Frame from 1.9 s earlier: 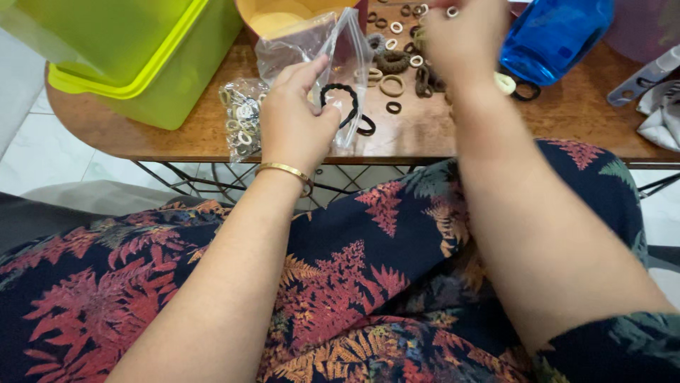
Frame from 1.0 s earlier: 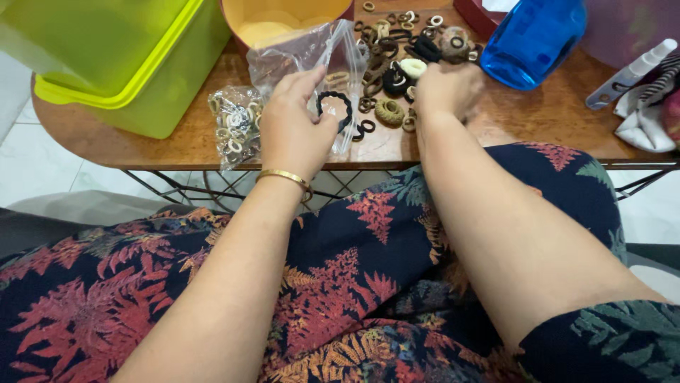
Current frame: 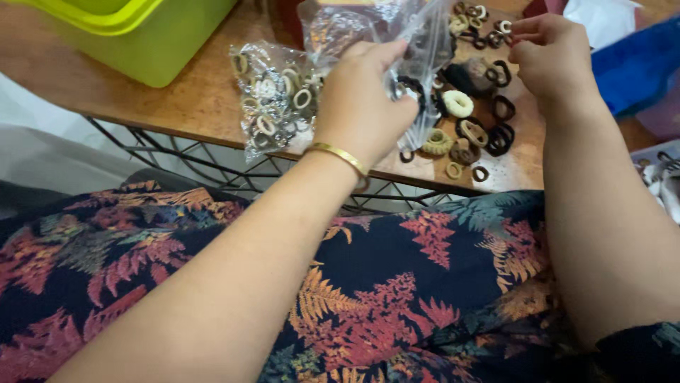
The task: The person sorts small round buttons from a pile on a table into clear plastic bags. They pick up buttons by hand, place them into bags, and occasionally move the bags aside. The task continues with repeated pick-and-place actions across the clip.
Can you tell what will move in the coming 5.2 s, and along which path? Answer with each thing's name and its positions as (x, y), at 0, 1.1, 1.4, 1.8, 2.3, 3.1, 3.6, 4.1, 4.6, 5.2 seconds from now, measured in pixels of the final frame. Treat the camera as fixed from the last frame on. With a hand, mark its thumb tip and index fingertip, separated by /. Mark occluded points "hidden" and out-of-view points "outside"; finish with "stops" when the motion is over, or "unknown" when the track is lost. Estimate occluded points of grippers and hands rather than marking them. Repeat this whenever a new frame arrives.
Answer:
clear zip bag: (382, 45) (388, 58) (389, 58) (383, 59) (398, 67) (395, 63) (395, 62) (387, 52) (389, 49) (384, 53)
blue and white packet: (600, 19) (600, 19) (600, 19) (600, 19) (600, 19) (600, 19) (600, 19) (600, 19) (609, 8) (519, 9)
olive braided hair tie: hidden hidden (439, 42) (425, 48) (407, 56) (413, 59) (409, 57) stops
fuzzy brown hair tie: (478, 72) (478, 72) (480, 68) (482, 62) (486, 55) (453, 25) (405, 52) hidden hidden hidden
left hand: (408, 96)/(401, 45) (410, 82)/(406, 31) (409, 72)/(411, 18) (408, 75)/(415, 25) (406, 72)/(412, 18) (405, 82)/(423, 19) (404, 80)/(418, 16) stops
right hand: (508, 41)/(508, 21) outside (414, 34)/(423, 41) (425, 70)/(415, 57) (487, 68)/(494, 50) (466, 32)/(470, 37) (417, 35)/(416, 33) (579, 7)/(580, 5) (548, 44)/(568, 31) outside

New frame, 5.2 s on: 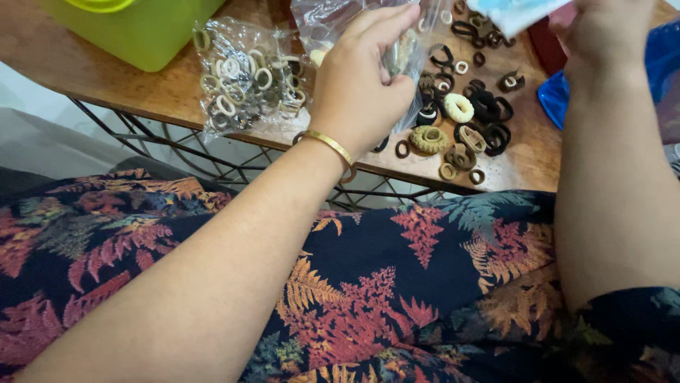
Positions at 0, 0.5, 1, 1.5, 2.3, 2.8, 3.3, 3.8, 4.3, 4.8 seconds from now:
clear zip bag: (377, 48) (379, 48) (380, 43) (380, 44) (392, 34) (459, 59) (399, 46) (421, 42) (405, 45) (408, 42)
blue and white packet: (517, 11) (513, 25) stops
thick cream hair tie: (458, 107) (458, 107) (458, 107) (458, 107) (452, 38) (411, 65) (370, 90) (372, 92) (374, 94) (378, 92)
olive ribbed hair tie: (428, 139) (428, 139) (428, 139) (428, 139) (428, 139) (428, 139) (428, 139) (465, 102) (514, 100) (513, 78)
olive braided hair tie: (402, 51) (402, 48) (392, 35) (392, 37) hidden hidden hidden hidden hidden hidden
thick black hair tie: (483, 104) (483, 104) (483, 104) (478, 74) (471, 48) (474, 64) hidden hidden hidden hidden
left hand: (398, 78)/(417, 9) (400, 72)/(417, 7) (388, 58)/outside (388, 57)/outside (450, 68)/outside (468, 53)/(476, 15) outside (394, 20)/outside outside outside/(368, 2)
right hand: (572, 10)/outside (495, 77)/(497, 70) (496, 93)/(499, 72) (468, 87)/(481, 65) (446, 43)/(447, 27) (485, 48)/(488, 31) (464, 107)/(471, 99) (477, 86)/(481, 84) (516, 79)/(519, 65) (513, 70)/(513, 70)

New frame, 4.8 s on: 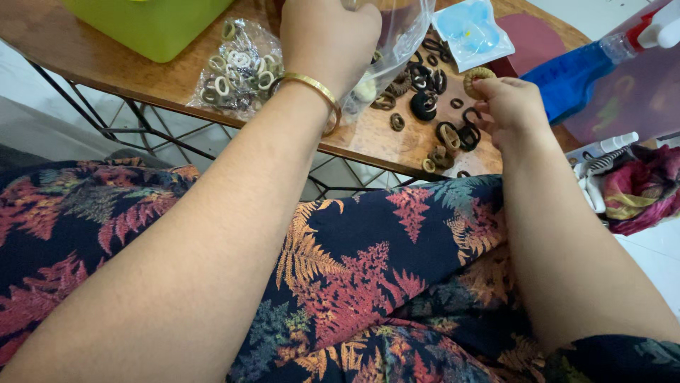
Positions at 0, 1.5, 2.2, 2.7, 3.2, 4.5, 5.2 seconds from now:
clear zip bag: (391, 48) (399, 50) (398, 50) (401, 44) (405, 39) (398, 39) (403, 43)
blue and white packet: (473, 33) (473, 33) (473, 33) (475, 26) hidden (521, 32) (521, 32)
thick black hair tie: (424, 105) (424, 105) (424, 105) (424, 105) (424, 105) (434, 64) (392, 93)
left hand: (368, 8)/(356, 11) (374, 27)/(378, 4) (376, 29)/(383, 1) (378, 30)/(383, 1) (376, 30)/outside (372, 28)/(369, 7) (374, 30)/(370, 9)
right hand: (479, 82)/(479, 82) (455, 125)/(453, 124) (449, 114)/(450, 110) (469, 65)/(476, 47) (506, 13)/outside (447, 67)/(451, 73) (409, 103)/(400, 78)

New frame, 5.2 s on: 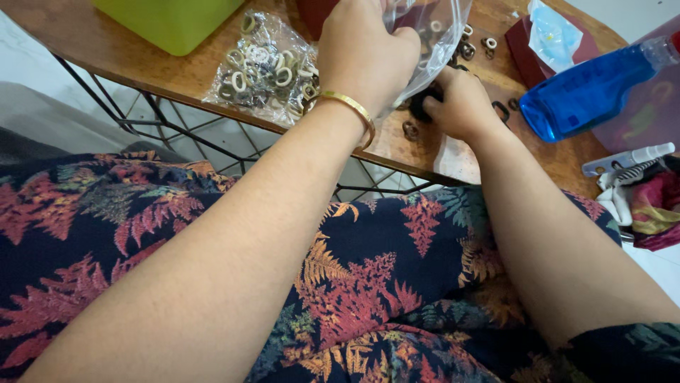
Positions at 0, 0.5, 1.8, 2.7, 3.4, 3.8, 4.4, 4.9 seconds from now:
clear zip bag: (430, 45) (433, 62) (397, 54) (409, 61) (401, 27) (397, 39) (386, 45) (399, 47)
thick cream hair tie: hidden hidden hidden (391, 97) (382, 87) (381, 85) (375, 81) (378, 87)
thick black hair tie: (425, 103) (439, 25) hidden hidden hidden hidden hidden hidden
left hand: (401, 31)/(398, 8) (417, 40)/(419, 19) (394, 21)/(391, 5) (383, 7)/(366, 5) (366, 7)/outside (362, 9)/outside outside outside
right hand: (429, 105)/(421, 79) (442, 32)/(450, 10) (415, 35)/(428, 26) (489, 83)/(496, 79) (426, 18)/(432, 1) (435, 49)/(428, 38) (432, 32)/(424, 21) (463, 35)/(457, 13)

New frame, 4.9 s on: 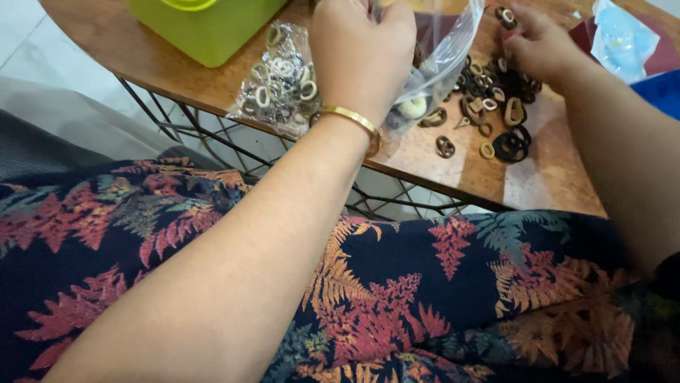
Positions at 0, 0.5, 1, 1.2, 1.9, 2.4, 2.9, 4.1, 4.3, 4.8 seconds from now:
clear zip bag: (436, 64) (432, 61) (434, 61) (438, 61) (453, 64) (465, 63) (471, 66) (472, 76) (474, 77) (469, 80)
thick cream hair tie: (412, 105) (410, 106) (404, 115) (408, 115) (415, 122) hidden hidden hidden hidden hidden
left hand: outside/(388, 16) (393, 5)/(390, 20) (397, 14)/(405, 9) (405, 15)/(409, 7) (426, 37)/(432, 15) (446, 45)/(451, 23) (445, 48)/(455, 11) (449, 60)/(458, 26) (454, 61)/(470, 18) (457, 66)/(461, 26)
right hand: (509, 39)/(504, 16) (489, 101)/(481, 78) (427, 109)/(424, 83) (478, 86)/(478, 75) (493, 91)/(488, 77) (579, 5)/(575, 21) (514, 125)/(538, 131) (493, 121)/(505, 121) (513, 93)/(523, 97) (523, 46)/(523, 53)

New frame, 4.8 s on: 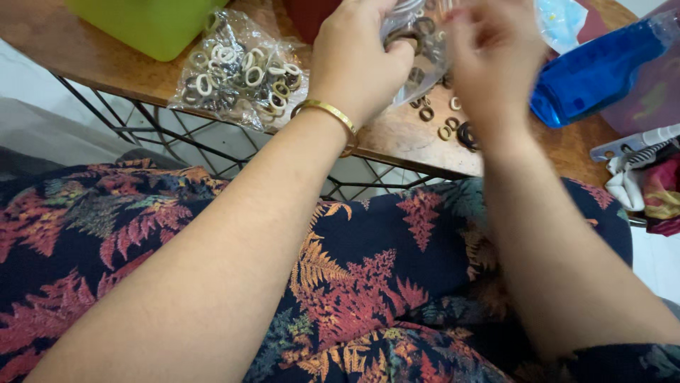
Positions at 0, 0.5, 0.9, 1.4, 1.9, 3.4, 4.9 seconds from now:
clear zip bag: (416, 53) (420, 48) (414, 44) (415, 46) (411, 46) (400, 33) (407, 44)
left hand: (403, 40)/outside (392, 39)/outside (385, 40)/outside (387, 36)/outside (383, 25)/(375, 1) (369, 15)/outside (387, 37)/outside
right hand: (464, 18)/(464, 25) (469, 80)/(473, 60) (471, 78)/(478, 75) (473, 56)/(475, 59) (488, 22)/(492, 25) (417, 20)/(417, 17) outside

